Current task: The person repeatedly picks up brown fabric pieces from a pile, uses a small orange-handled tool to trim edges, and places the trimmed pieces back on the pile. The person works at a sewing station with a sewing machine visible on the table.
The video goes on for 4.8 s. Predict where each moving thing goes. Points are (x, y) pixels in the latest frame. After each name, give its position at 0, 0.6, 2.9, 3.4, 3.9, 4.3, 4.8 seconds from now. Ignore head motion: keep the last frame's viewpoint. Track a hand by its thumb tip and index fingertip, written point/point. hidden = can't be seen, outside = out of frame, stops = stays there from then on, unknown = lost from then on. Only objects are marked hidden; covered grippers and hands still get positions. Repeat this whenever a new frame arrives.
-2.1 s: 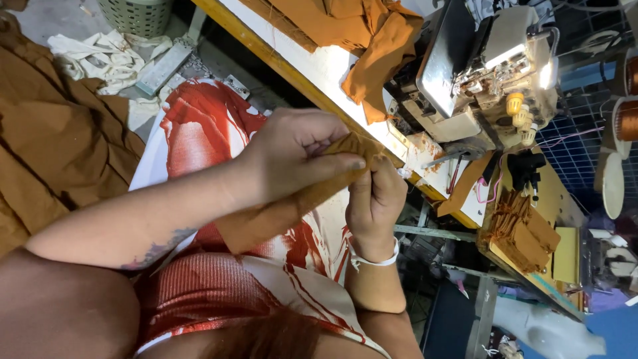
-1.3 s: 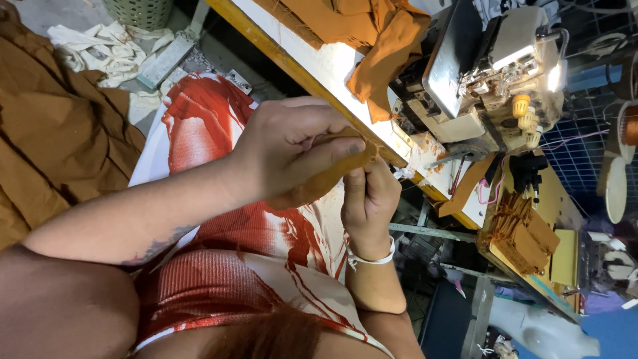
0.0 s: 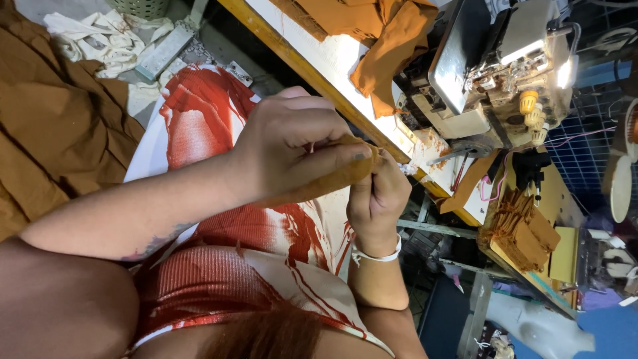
small orange-and-black-handled tool: hidden hidden outside outside outside (467, 39) (411, 164)
brown fabric strip: (331, 179) (318, 178) outside outside outside stops
left hand: (366, 151)/(329, 160) (362, 147)/(320, 152) outside outside outside (408, 68)/(416, 7) (429, 121)/(406, 119)
right hand: (362, 162)/(352, 170) (361, 153)/(351, 162) outside outside outside (459, 32)/(435, 52) (422, 180)/(404, 182)

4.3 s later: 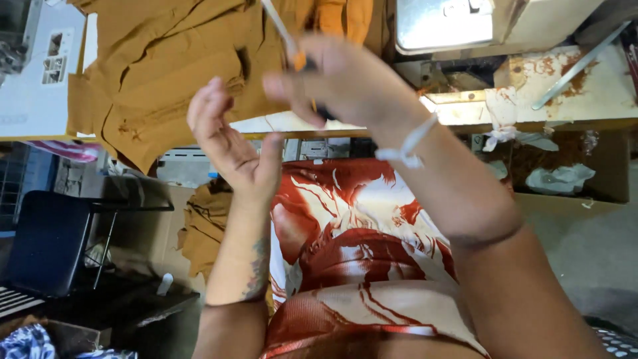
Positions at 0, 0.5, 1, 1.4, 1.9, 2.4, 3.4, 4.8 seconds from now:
small orange-and-black-handled tool: (298, 60) (371, 185) hidden hidden hidden hidden (391, 174) hidden
brown fabric strip: hidden (412, 240) (420, 228) (396, 178) (399, 156) (404, 156) (425, 156) (317, 240)
left hand: (267, 135)/(227, 104) (305, 165)/(304, 166) (373, 184)/(355, 186) (364, 165)/(360, 155) (369, 160)/(363, 148) (367, 162)/(362, 157) (370, 158)/(372, 146) (316, 219)/(312, 222)
right hand: (265, 83)/(289, 94) (392, 195)/(390, 199) (392, 188)/(394, 197) (392, 175)/(386, 184) (392, 166)/(388, 181) (392, 168)/(385, 175) (401, 174)/(397, 185) (353, 220)/(367, 228)

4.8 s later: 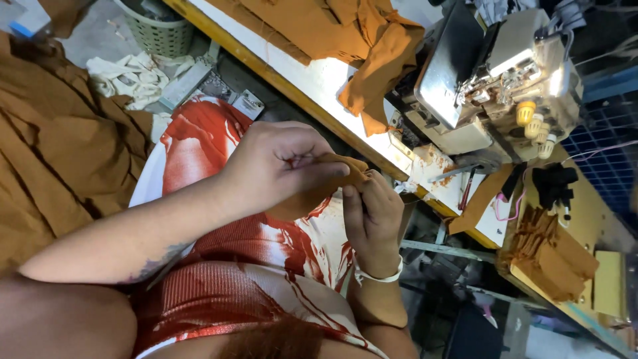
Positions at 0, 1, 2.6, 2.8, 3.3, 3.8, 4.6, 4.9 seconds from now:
small orange-and-black-handled tool: hidden hidden outside outside (301, 57) (307, 188) (438, 203) (399, 201)
brown fabric strip: (321, 186) (315, 177) outside outside outside stops
brown fabric strip: hidden hidden hidden hidden hidden outside (419, 167) (410, 181)
left hand: (345, 166)/(333, 166) (324, 164)/(297, 173) unknown
right hand: (351, 185)/(347, 199) (322, 182)/(325, 193) outside outside (299, 59)/(298, 66) (300, 187)/(305, 198) (425, 196)/(428, 186) (382, 192)/(391, 197)

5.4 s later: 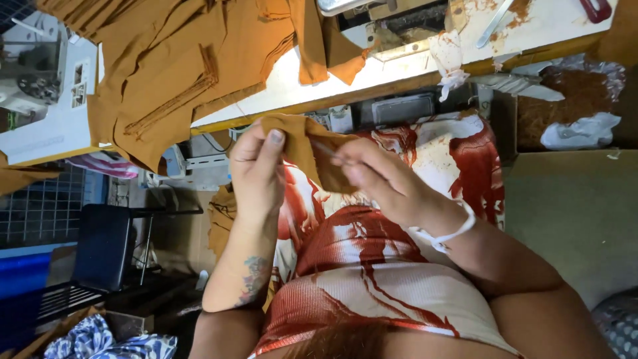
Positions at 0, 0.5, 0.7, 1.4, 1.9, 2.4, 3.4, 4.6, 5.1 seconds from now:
small orange-and-black-handled tool: (331, 153) (356, 166) hidden hidden hidden hidden hidden (356, 178) (362, 175)
brown fabric strip: (309, 150) (343, 173) (347, 182) (348, 170) (348, 177) (344, 185) (340, 193) (336, 184) (347, 178)
left hand: (280, 133)/(287, 141) (333, 165)/(329, 158) (334, 166)/(329, 172) (336, 170)/(328, 171) (331, 169)/(328, 169) (332, 177)/(327, 181) (333, 184)/(320, 186) (326, 185)/(332, 173) (330, 174)/(333, 169)
right hand: (351, 170)/(333, 162) (371, 166)/(359, 174) (366, 171)/(363, 182) (368, 174)/(354, 176) (368, 175)/(360, 181) (366, 177)/(352, 178) (357, 185)/(342, 191) (367, 178)/(368, 181) (369, 176)/(371, 178)

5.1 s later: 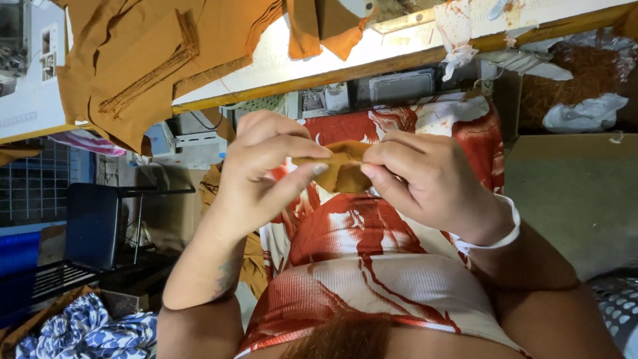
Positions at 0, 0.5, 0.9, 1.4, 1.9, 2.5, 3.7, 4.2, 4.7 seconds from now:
small orange-and-black-handled tool: (357, 164) (343, 141) hidden hidden hidden hidden (223, 114) outside (173, 22)
brown fabric strip: (341, 168) (316, 184) (302, 204) (284, 181) (261, 186) (251, 162) (244, 156) (194, 57) (158, 68)
left hand: (322, 163)/(325, 158) (272, 244)/(286, 247) (239, 217)/(249, 223) (216, 253)/(230, 266) (244, 162)/(241, 139) (198, 140)/(204, 154) (235, 125)/(224, 109) (192, 151)/(196, 150) (101, 92)/(107, 95)
right hand: (365, 165)/(367, 167) (356, 151)/(362, 154) (357, 163)/(357, 173) (355, 162)/(362, 171) (292, 151)/(303, 153) (269, 139)/(287, 152) (207, 142)/(217, 125) outside (202, 36)/(186, 25)

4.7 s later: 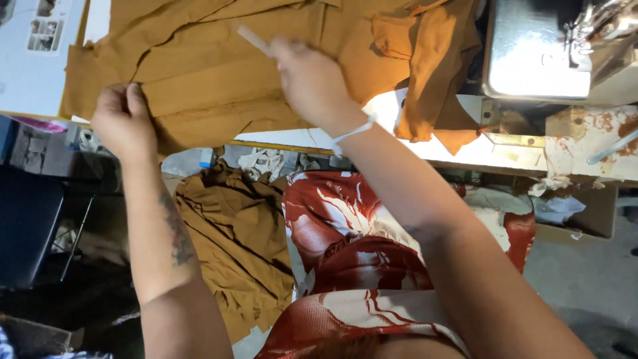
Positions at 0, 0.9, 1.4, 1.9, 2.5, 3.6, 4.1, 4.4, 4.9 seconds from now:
small orange-and-black-handled tool: (261, 45) (456, 228) (502, 238) (524, 217) (545, 267) (449, 310) (492, 312) (485, 292) (581, 349)
brown fabric strip: hidden (426, 72) (477, 157) (483, 210) (495, 268) (391, 271) (386, 266) (371, 303) (441, 349)
left hand: (121, 86)/(126, 91) outside (473, 183)/(468, 190) (470, 216)/(460, 215) (472, 264)/(446, 257) (350, 220)/(362, 217) (300, 229)/(312, 215) (269, 282)/(296, 269) (328, 335)/(347, 321)
right hand: (287, 68)/(275, 53) (441, 223)/(435, 223) (464, 245)/(476, 219) (501, 211)/(501, 217) (514, 262)/(525, 271) (434, 325)/(425, 313) (474, 295)/(465, 287) (476, 310)/(447, 278) outside/(504, 324)

